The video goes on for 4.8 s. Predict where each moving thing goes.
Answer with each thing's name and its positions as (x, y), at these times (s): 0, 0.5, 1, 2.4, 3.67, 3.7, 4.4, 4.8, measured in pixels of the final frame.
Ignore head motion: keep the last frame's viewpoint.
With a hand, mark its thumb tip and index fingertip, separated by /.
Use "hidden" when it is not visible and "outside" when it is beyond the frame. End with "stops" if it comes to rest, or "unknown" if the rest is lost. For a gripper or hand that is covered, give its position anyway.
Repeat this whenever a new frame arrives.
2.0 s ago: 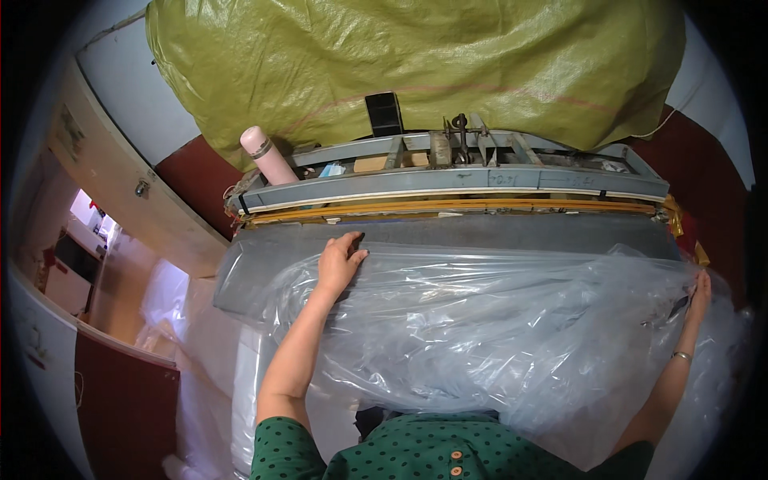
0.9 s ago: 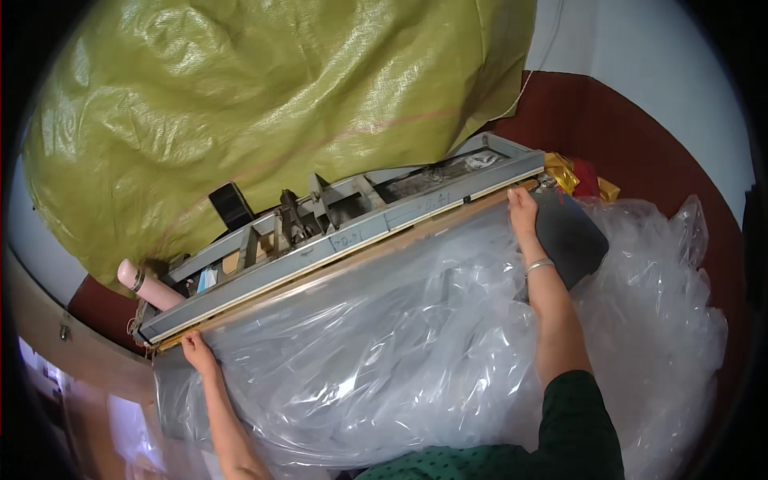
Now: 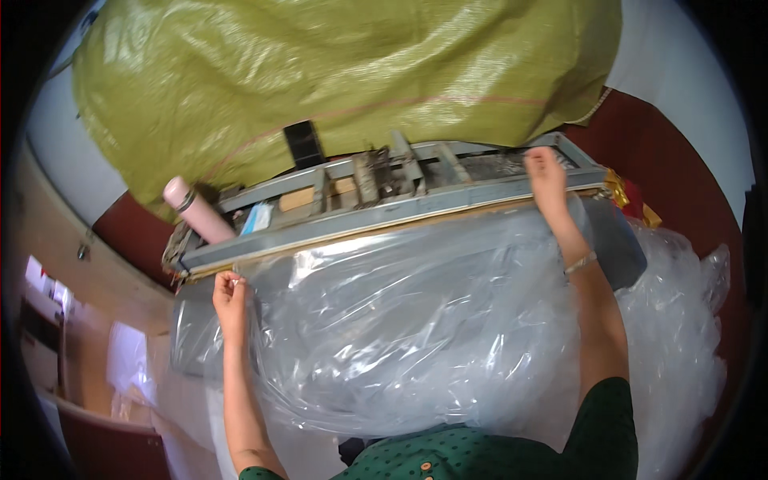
large clear plastic sheet: (414, 330) (374, 355) (430, 339) (404, 361) (405, 324) (403, 326) (416, 359) (440, 353)
left hand: (241, 280)/(238, 280) (209, 354)/(199, 345) (310, 410)/(321, 408) (226, 314)/(221, 308) (211, 273)/(209, 274) (209, 276)/(207, 277) (257, 304)/(259, 307) (339, 315)/(320, 281)
right hand: (529, 160)/(531, 154) (463, 258)/(473, 256) (550, 266)/(558, 268) (570, 267)/(577, 269) (555, 198)/(559, 204) (556, 199)/(558, 203) (610, 287)/(613, 298) (607, 327)/(610, 329)

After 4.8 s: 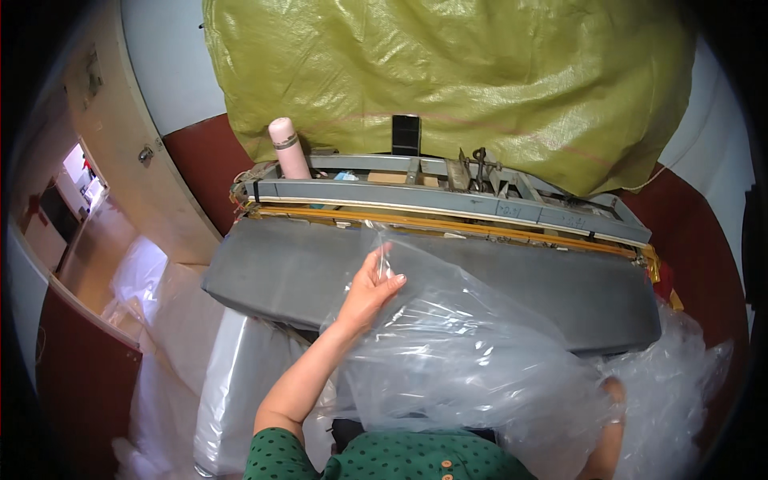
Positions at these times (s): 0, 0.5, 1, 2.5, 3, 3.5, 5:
large clear plastic sheet: (462, 354) (410, 356) (396, 350) (428, 324) (430, 332) (422, 351) (375, 350)
left hand: (404, 277)/(392, 247) (337, 304)/(332, 261) (323, 249)/(325, 228) (351, 223)/(347, 222) (368, 249)/(363, 247) (368, 267)/(359, 241) (255, 451)/(260, 455)
right hand: (607, 383)/(610, 386) (367, 283)/(353, 238) (341, 257)/(347, 260) (475, 241)/(482, 247) (484, 255)/(488, 257) (469, 300)/(477, 301) (494, 69)/(490, 67)

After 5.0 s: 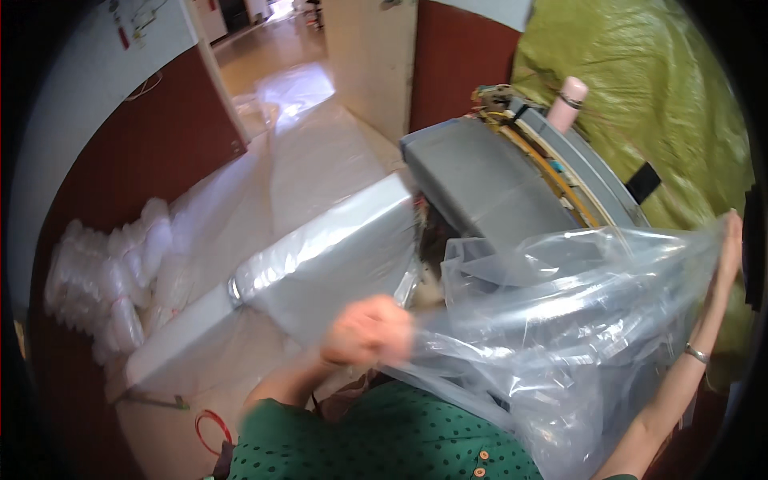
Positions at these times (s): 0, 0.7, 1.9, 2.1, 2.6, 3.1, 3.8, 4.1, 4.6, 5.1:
large clear plastic sheet: (570, 330) (490, 344) (509, 356) (512, 361) (490, 346) (513, 354) (509, 359) (496, 334) (523, 351) (518, 344)
left hand: (390, 342)/(388, 348) (220, 316)/(219, 315) (488, 161)/(492, 161) (506, 182)/(507, 181) (503, 113)/(504, 114) (548, 229)/(550, 223) (574, 157)/(584, 160) (433, 18)/(428, 17) (578, 269)/(592, 248) (588, 228)/(576, 235)
right hand: (731, 214)/(728, 208) (564, 219)/(560, 230) (555, 248)/(543, 254) (518, 266)/(512, 247) (502, 253)/(501, 255) (556, 253)/(552, 260) (507, 286)/(504, 283) (550, 287)/(547, 294) (596, 279)/(593, 283) (559, 303)/(560, 303)

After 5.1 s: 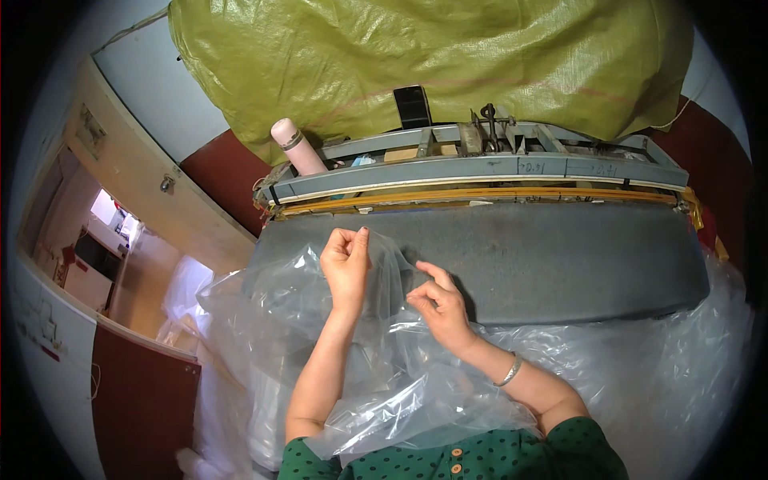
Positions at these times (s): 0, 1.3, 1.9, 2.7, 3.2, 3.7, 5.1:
large clear plastic sheet: (402, 366) (426, 365) (427, 367) (491, 380) (425, 315) (469, 310) (539, 346)
left hand: (365, 230)/(362, 246) (373, 272)/(379, 281) (380, 285)/(383, 285) (271, 388)/(271, 381) (232, 222)/(217, 214) (287, 226)/(282, 221) (334, 349)/(340, 346)
right hand: (412, 299)/(415, 297) (423, 252)/(419, 248) (425, 251)/(423, 247) (729, 327)/(732, 327) (712, 256)/(716, 255) (719, 287)/(721, 283) (697, 251)/(696, 258)

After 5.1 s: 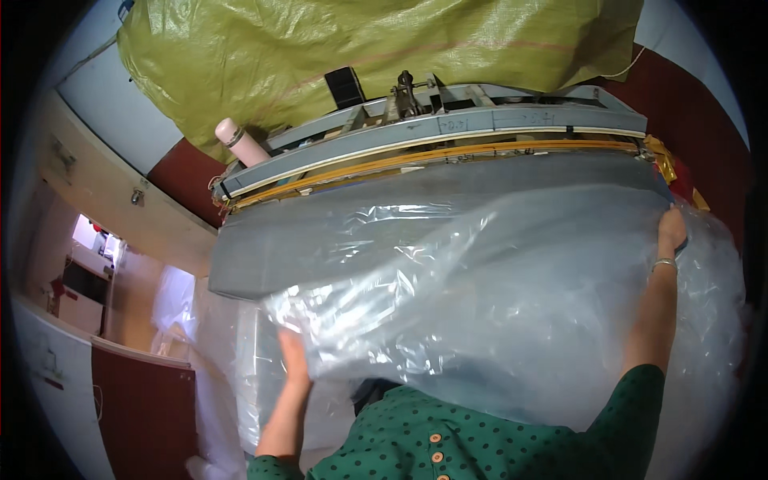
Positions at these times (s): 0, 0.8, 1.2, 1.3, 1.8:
large clear plastic sheet: (492, 306) (442, 296) (433, 300) (404, 296) (430, 294)
left hand: (289, 321)/(298, 319) (203, 294)/(213, 293) (194, 320)/(195, 315) (137, 290)/(140, 290) (266, 269)/(261, 256)

